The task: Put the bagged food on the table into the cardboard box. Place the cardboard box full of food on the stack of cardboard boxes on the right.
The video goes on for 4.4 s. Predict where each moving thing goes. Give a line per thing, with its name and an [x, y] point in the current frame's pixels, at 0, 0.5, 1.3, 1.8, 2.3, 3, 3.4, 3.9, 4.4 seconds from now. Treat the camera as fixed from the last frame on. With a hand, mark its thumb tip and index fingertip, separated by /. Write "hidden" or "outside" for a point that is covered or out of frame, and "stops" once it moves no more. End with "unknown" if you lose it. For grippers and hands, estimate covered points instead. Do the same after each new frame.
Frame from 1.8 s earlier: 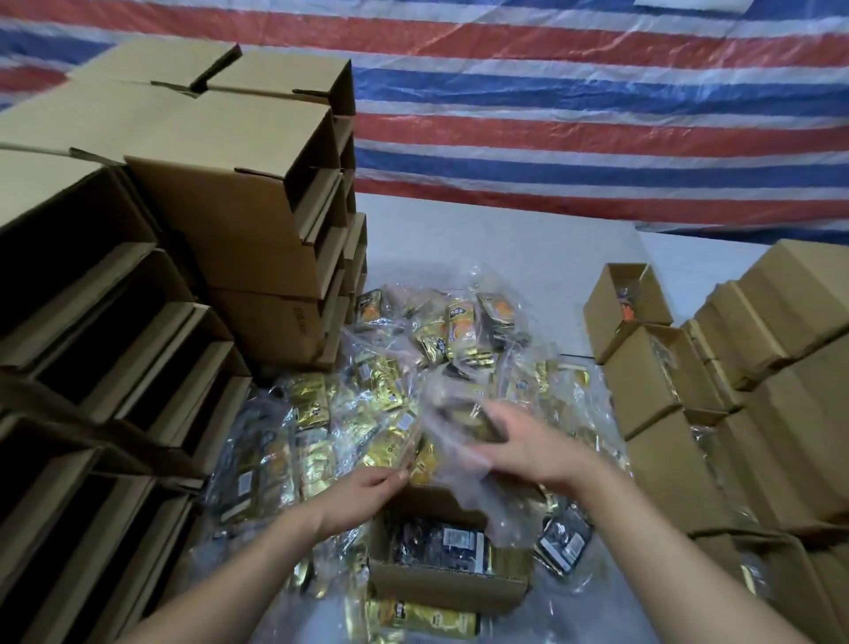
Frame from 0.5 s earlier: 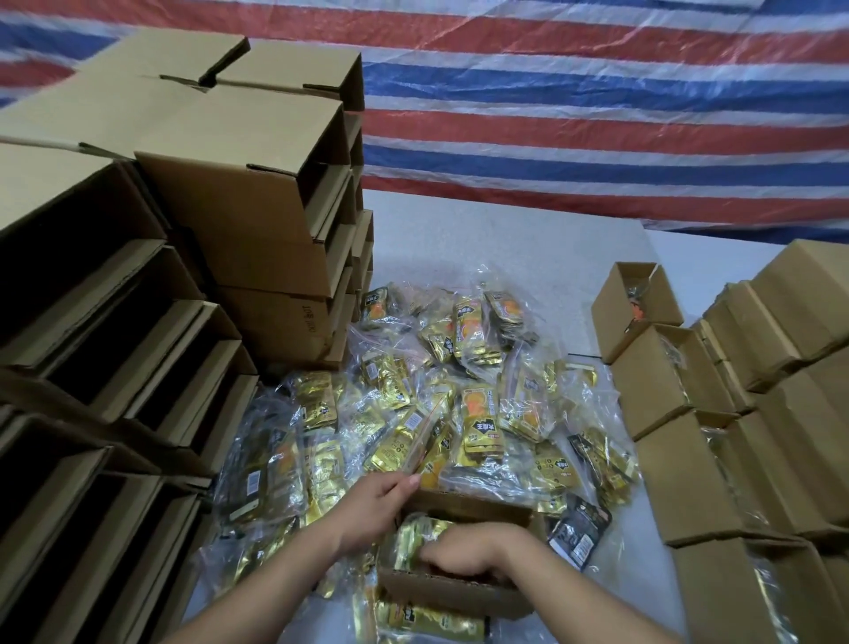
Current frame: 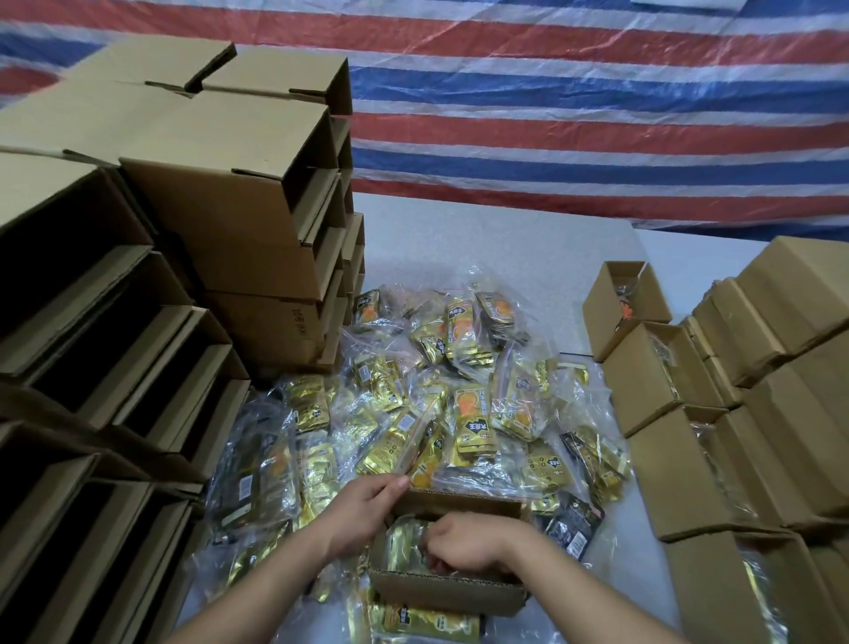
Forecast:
open cardboard box: [447, 555] [454, 555] [485, 510] [609, 342] [676, 271] [664, 260] [661, 259] [666, 260] [672, 256]
clear bag of gold food packets: [422, 547] [673, 245] stops
left hand: [406, 477]/[411, 508] [409, 476]/[414, 506] [451, 397]/[460, 421] [651, 355]/[619, 344] [679, 256]/[670, 267] [669, 239]/[662, 251] [665, 238]/[662, 251] [679, 234]/[660, 247] [684, 228]/[661, 244]
right hand: [435, 543]/[435, 566] [444, 474]/[438, 439] [509, 461]/[519, 474] [672, 338]/[668, 338] [731, 256]/[721, 266] [707, 235]/[699, 248] [703, 235]/[697, 248] [708, 236]/[705, 251] [714, 230]/[716, 245]

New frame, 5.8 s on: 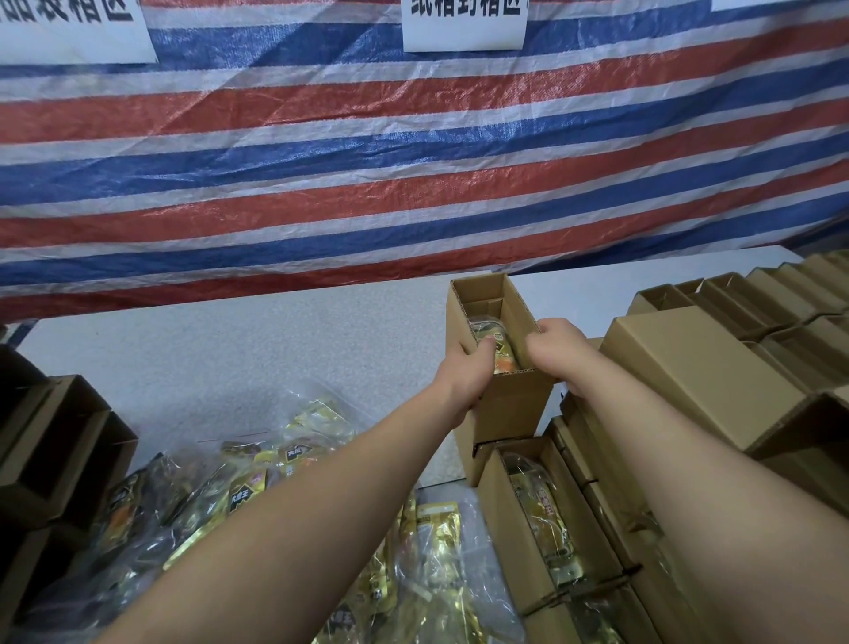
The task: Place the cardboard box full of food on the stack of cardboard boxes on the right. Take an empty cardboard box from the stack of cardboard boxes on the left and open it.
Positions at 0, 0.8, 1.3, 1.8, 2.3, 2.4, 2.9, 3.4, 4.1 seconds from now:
left hand: [489, 333]/[472, 345] [481, 327]/[456, 343] [422, 341]/[411, 365] [261, 471]/[264, 497] outside outside outside unknown
right hand: [533, 337]/[530, 342] [515, 321]/[521, 337] [524, 314]/[541, 299] [384, 433]/[373, 457] outside outside outside outside outside

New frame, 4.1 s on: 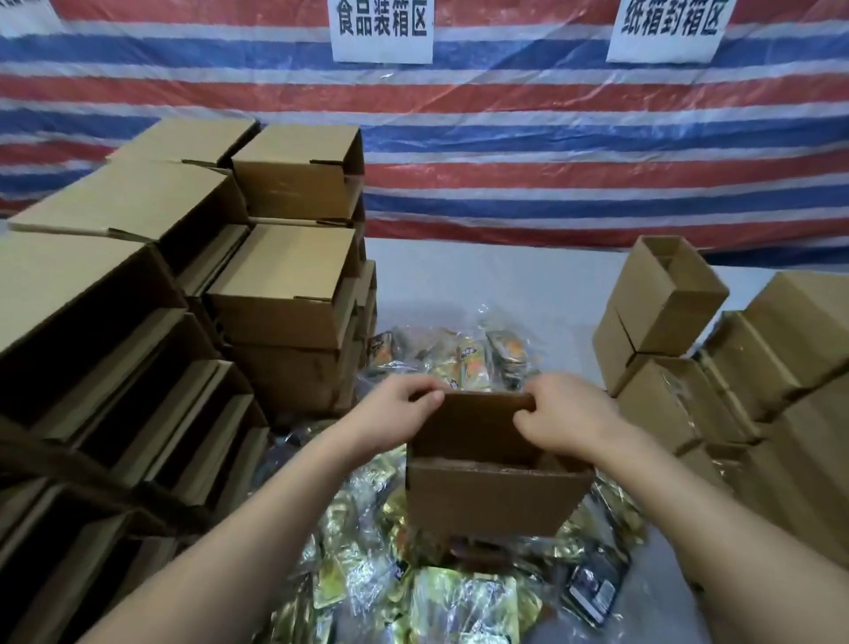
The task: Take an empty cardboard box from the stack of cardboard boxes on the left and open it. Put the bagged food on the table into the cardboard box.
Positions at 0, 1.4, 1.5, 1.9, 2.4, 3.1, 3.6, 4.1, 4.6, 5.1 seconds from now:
open cardboard box: [494, 465] [481, 596] [482, 592] [484, 595] [484, 595] [484, 595] [472, 626] [468, 616] [480, 615] [480, 613]
clear bag of gold food packets: hidden [443, 511] [443, 508] [440, 471] [483, 377] [535, 433] [467, 563] [451, 592] [461, 612] [455, 607]
left hand: [441, 392]/[459, 396] [453, 501]/[417, 480] [451, 503]/[422, 490] [433, 462]/[415, 450] [480, 372]/[476, 360] [469, 409]/[476, 398] [422, 539]/[430, 541] [418, 531]/[425, 551] [433, 537]/[441, 553] [433, 535]/[437, 557]
right hand: [523, 413]/[538, 418] [488, 555]/[504, 518] [487, 552]/[505, 517] [492, 499]/[502, 489] [469, 361]/[484, 356] [506, 407]/[499, 399] [460, 589]/[443, 534] [462, 616]/[449, 583] [473, 632]/[459, 592] [443, 587]/[470, 613]

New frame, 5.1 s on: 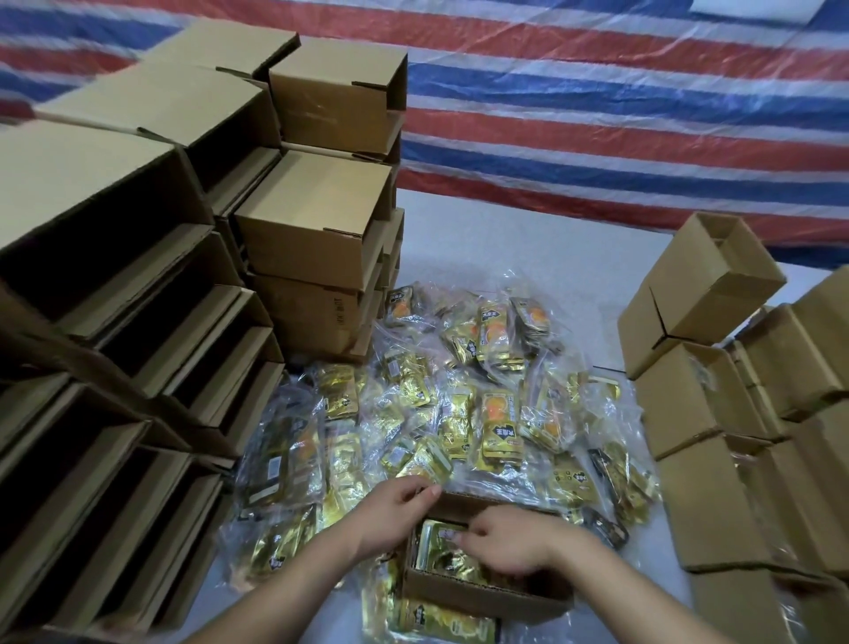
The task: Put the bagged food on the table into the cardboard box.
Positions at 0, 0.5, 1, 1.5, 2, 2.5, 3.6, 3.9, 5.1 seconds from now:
clear bag of gold food packets: [454, 552] [474, 557] [474, 557] [474, 557] [474, 557] [474, 557] [474, 557] [474, 557] hidden
clear bag of gold food packets: [281, 454] [281, 454] [286, 439] [290, 437] [291, 420] [455, 357] [544, 439] [481, 514] [460, 543]
left hand: [440, 483]/[441, 504] [404, 444]/[414, 456] [331, 435]/[285, 437] [330, 447]/[301, 446] [319, 419]/[298, 407] [481, 326]/[449, 299] [454, 483]/[451, 473] [436, 487]/[446, 498] [445, 477]/[446, 506]
right hand: [445, 532]/[468, 559] [484, 472]/[492, 502] [473, 445]/[488, 484] [471, 446]/[487, 478] [468, 433]/[480, 466] [471, 321]/[447, 315] [524, 470]/[512, 427] [493, 550]/[476, 531] [445, 538]/[466, 553]

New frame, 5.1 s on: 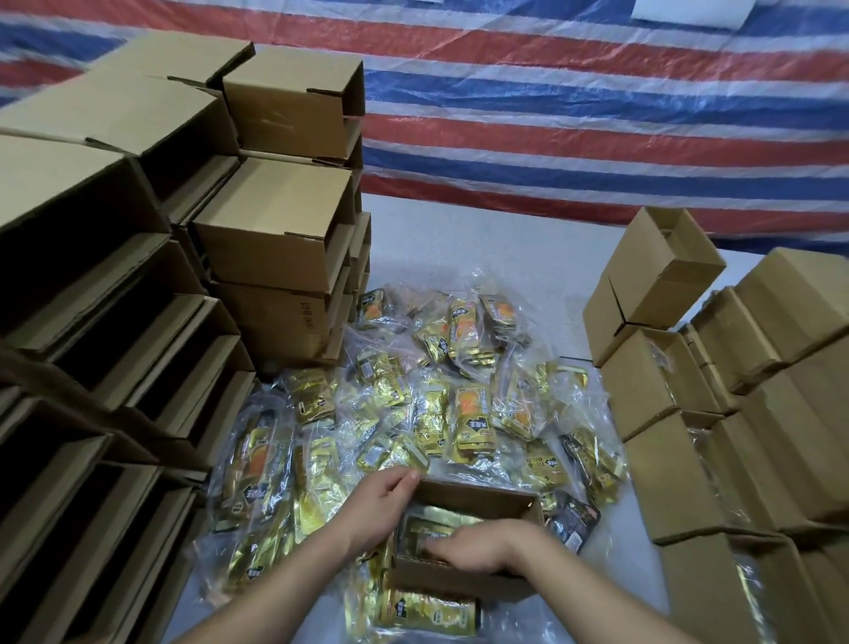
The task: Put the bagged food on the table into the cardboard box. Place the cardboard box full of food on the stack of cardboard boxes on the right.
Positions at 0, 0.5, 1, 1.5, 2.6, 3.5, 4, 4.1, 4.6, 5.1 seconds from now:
open cardboard box: [462, 542] [466, 540] [465, 540] [466, 537] [577, 402] [730, 335] [728, 338] [725, 337] stops
clear bag of gold food packets: [435, 534] [443, 535] [438, 535] [751, 317] stops
left hand: [417, 470]/[419, 498] [415, 468]/[418, 497] [412, 467]/[413, 495] [412, 466]/[417, 490] [584, 408]/[560, 407] [710, 326]/[700, 337] [724, 320]/[710, 338] [721, 320]/[707, 336] [717, 315]/[699, 329] [729, 308]/[685, 324]
right hand: [419, 529]/[442, 544] [457, 514]/[464, 543] [453, 503]/[457, 522] [473, 491]/[472, 490] [615, 410]/[614, 420] [756, 335]/[763, 332] [750, 319]/[757, 321] [746, 318]/[759, 317] [747, 317]/[757, 319] [740, 318]/[761, 312]

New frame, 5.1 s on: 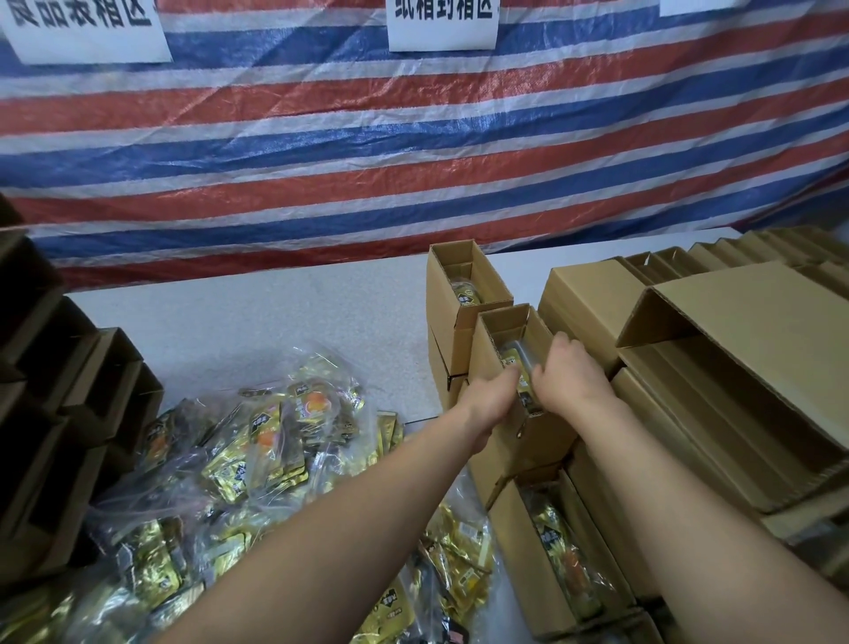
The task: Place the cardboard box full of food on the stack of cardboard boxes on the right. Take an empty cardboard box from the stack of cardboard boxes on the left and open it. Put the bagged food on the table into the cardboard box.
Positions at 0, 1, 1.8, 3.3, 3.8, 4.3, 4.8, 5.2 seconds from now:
left hand: [516, 360]/[492, 377] [72, 473]/[107, 472] unknown
right hand: [536, 362]/[556, 346] [137, 438]/[110, 453] outside unknown

